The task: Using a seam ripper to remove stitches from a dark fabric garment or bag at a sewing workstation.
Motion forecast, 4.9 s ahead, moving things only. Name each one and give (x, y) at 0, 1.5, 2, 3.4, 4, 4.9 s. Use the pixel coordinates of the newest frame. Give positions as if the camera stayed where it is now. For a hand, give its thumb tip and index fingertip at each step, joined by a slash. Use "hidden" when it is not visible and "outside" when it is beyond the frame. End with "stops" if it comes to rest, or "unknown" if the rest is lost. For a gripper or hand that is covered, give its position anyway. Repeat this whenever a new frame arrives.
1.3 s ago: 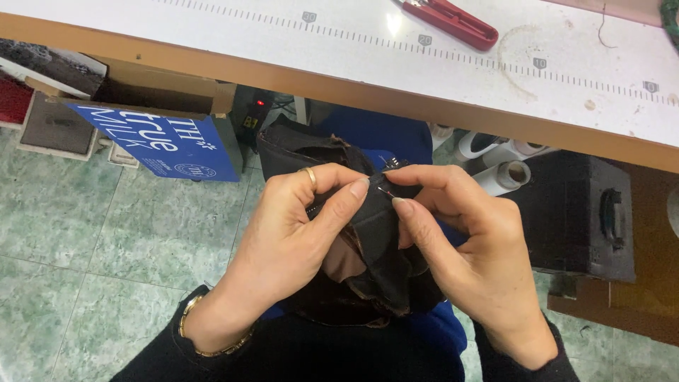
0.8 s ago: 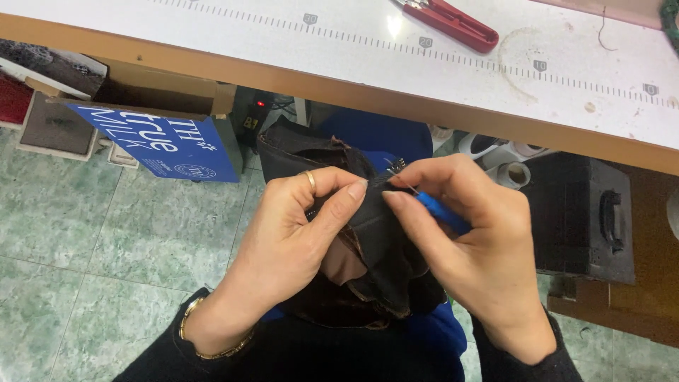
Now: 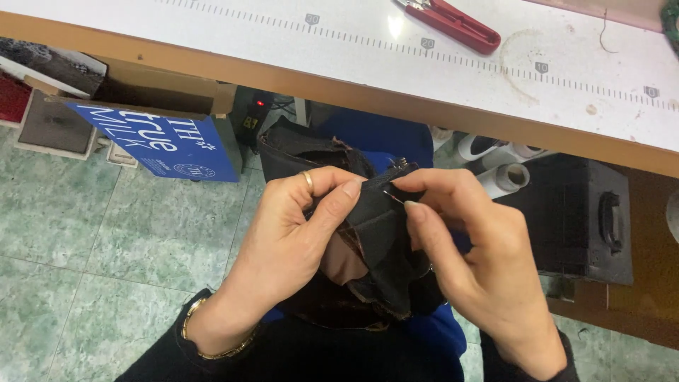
black fabric bag with brown lining: (363, 236) (364, 234) (364, 233) (370, 233) (366, 221) (364, 221)
blue seam ripper: (430, 218) (431, 221) (444, 206) (447, 203) (500, 182) (433, 186)
left hand: (358, 181)/(375, 210) (369, 188)/(376, 206) (370, 188)/(376, 208) (365, 186)/(366, 200) (345, 171)/(356, 193) (360, 180)/(365, 200)
right hand: (414, 209)/(403, 186) (404, 206)/(398, 184) (414, 191)/(417, 176) (400, 214)/(394, 195) (451, 161)/(443, 144) (378, 181)/(394, 185)

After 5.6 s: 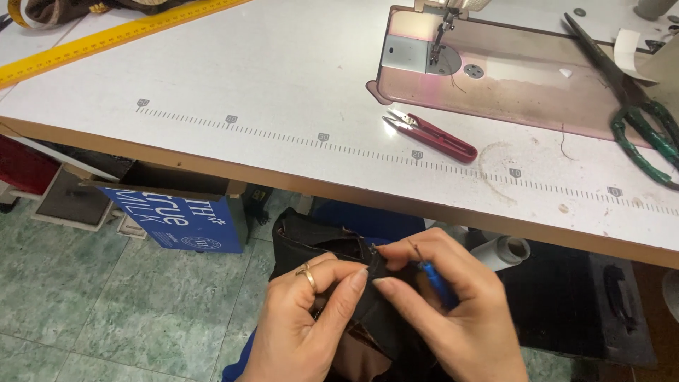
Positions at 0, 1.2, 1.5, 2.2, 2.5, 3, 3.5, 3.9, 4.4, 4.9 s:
black fabric bag with brown lining: (369, 308) (361, 323) (363, 320) (381, 339) (397, 329) (391, 334) (394, 332) (375, 336) (355, 325) (349, 323)
blue seam ripper: (433, 277) (404, 298) (490, 247) (494, 277) (482, 302) (500, 306) (517, 286) (469, 288) (423, 284) (412, 293)
left hand: (361, 274)/(376, 286) (359, 270)/(368, 286) (346, 262)/(357, 279) (368, 287)/(361, 281) (415, 345)/(431, 328) (436, 271)/(424, 269) (414, 252)/(401, 262) (370, 258)/(375, 263) (356, 256)/(362, 269) (352, 258)/(363, 272)
right hand: (381, 280)/(382, 257) (392, 283)/(388, 290) (449, 237)/(443, 240) (440, 257)/(442, 270) (425, 295)/(426, 278) (456, 292)/(446, 295) (464, 312)/(443, 271) (445, 274)/(421, 265) (387, 266)/(387, 272) (388, 282)/(377, 264)

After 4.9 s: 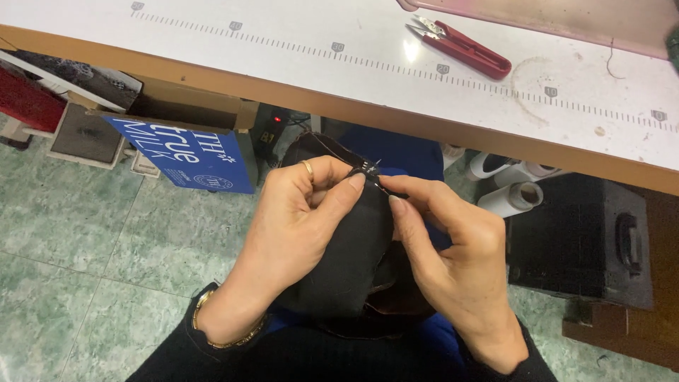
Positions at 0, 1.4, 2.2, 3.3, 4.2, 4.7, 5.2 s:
black fabric bag with brown lining: (355, 242) (361, 253) (366, 250) (369, 248) (374, 248) (384, 244) (370, 245)
blue seam ripper: (422, 214) (423, 215) (462, 200) (437, 206) (441, 209) (493, 184) (512, 117)
left hand: (361, 179)/(372, 194) (370, 196)/(369, 214) (365, 200)/(366, 209) (362, 200)/(366, 195) (380, 204)/(378, 203) (360, 199)/(357, 200) (314, 240)/(314, 233)
right hand: (397, 203)/(387, 185) (398, 207)/(397, 206) (431, 187)/(440, 188) (391, 208)/(393, 205) (394, 214)/(397, 214) (465, 168)/(438, 189) unknown

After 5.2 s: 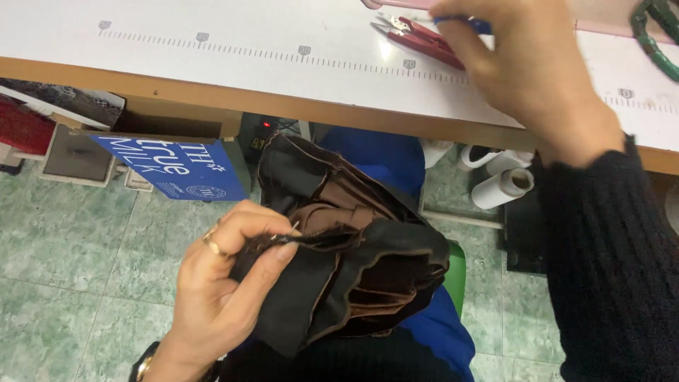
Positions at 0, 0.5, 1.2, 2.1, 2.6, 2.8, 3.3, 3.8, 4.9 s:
black fabric bag with brown lining: (345, 244) (321, 262) (308, 256) stops
blue seam ripper: (467, 108) (479, 27) hidden hidden hidden hidden hidden hidden hidden
left hand: (289, 243)/(289, 236) (240, 317)/(255, 289) (242, 308)/(240, 300) (245, 306)/(242, 297) (246, 306)/(243, 297) (247, 307)/(247, 299) (250, 307)/(248, 299) (250, 302)/(245, 293) (254, 302)/(245, 294)

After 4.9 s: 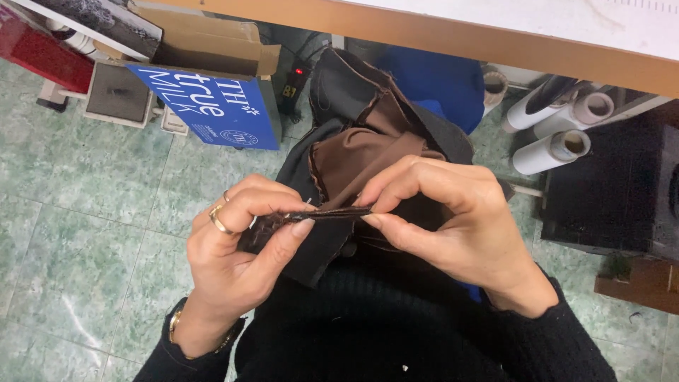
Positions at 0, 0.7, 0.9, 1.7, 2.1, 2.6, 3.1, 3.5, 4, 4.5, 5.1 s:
black fabric bag with brown lining: (365, 172) (365, 172) (363, 174) (359, 174) (360, 174) (362, 171) (371, 171) (390, 166) (398, 160) stops
left hand: (311, 219)/(302, 210) (309, 205)/(301, 201) (312, 192)/(306, 191) (315, 176)/(305, 190) (333, 190)/(334, 177) (359, 207)/(358, 190) (369, 199)/(361, 198) (371, 207)/(364, 201) (370, 222)/(367, 216) (369, 222)/(362, 216) (372, 220)/(360, 216)
right hand: (366, 216)/(382, 219) (366, 209)/(388, 204) (370, 202)/(408, 189) (375, 186)/(424, 176) (375, 188)/(423, 178) (371, 195)/(419, 185) (387, 180)/(405, 174) (414, 219)/(410, 198) (411, 233)/(419, 224) (399, 228)/(414, 228) (389, 224)/(412, 219)

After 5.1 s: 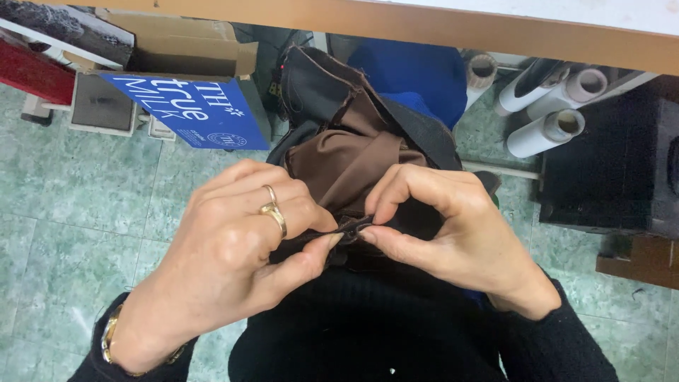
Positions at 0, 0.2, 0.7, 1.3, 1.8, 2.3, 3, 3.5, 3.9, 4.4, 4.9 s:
left hand: (339, 233)/(327, 229) (337, 231)/(324, 230) (335, 227)/(325, 227) (347, 231)/(328, 238) (353, 225)/(332, 236) (352, 221)/(333, 241) (350, 230)/(342, 237) (343, 231)/(340, 239) (346, 230)/(341, 241) (349, 219)/(331, 220) (338, 204)/(333, 207)
right hand: (360, 234)/(384, 228) (362, 231)/(375, 207) (361, 228)/(381, 215) (358, 247)/(382, 234) (369, 233)/(378, 228) (372, 231)/(382, 228) (369, 231)/(381, 228) (377, 225)/(380, 232) (383, 226)/(382, 239) (369, 217)/(373, 221) (357, 199)/(369, 213)

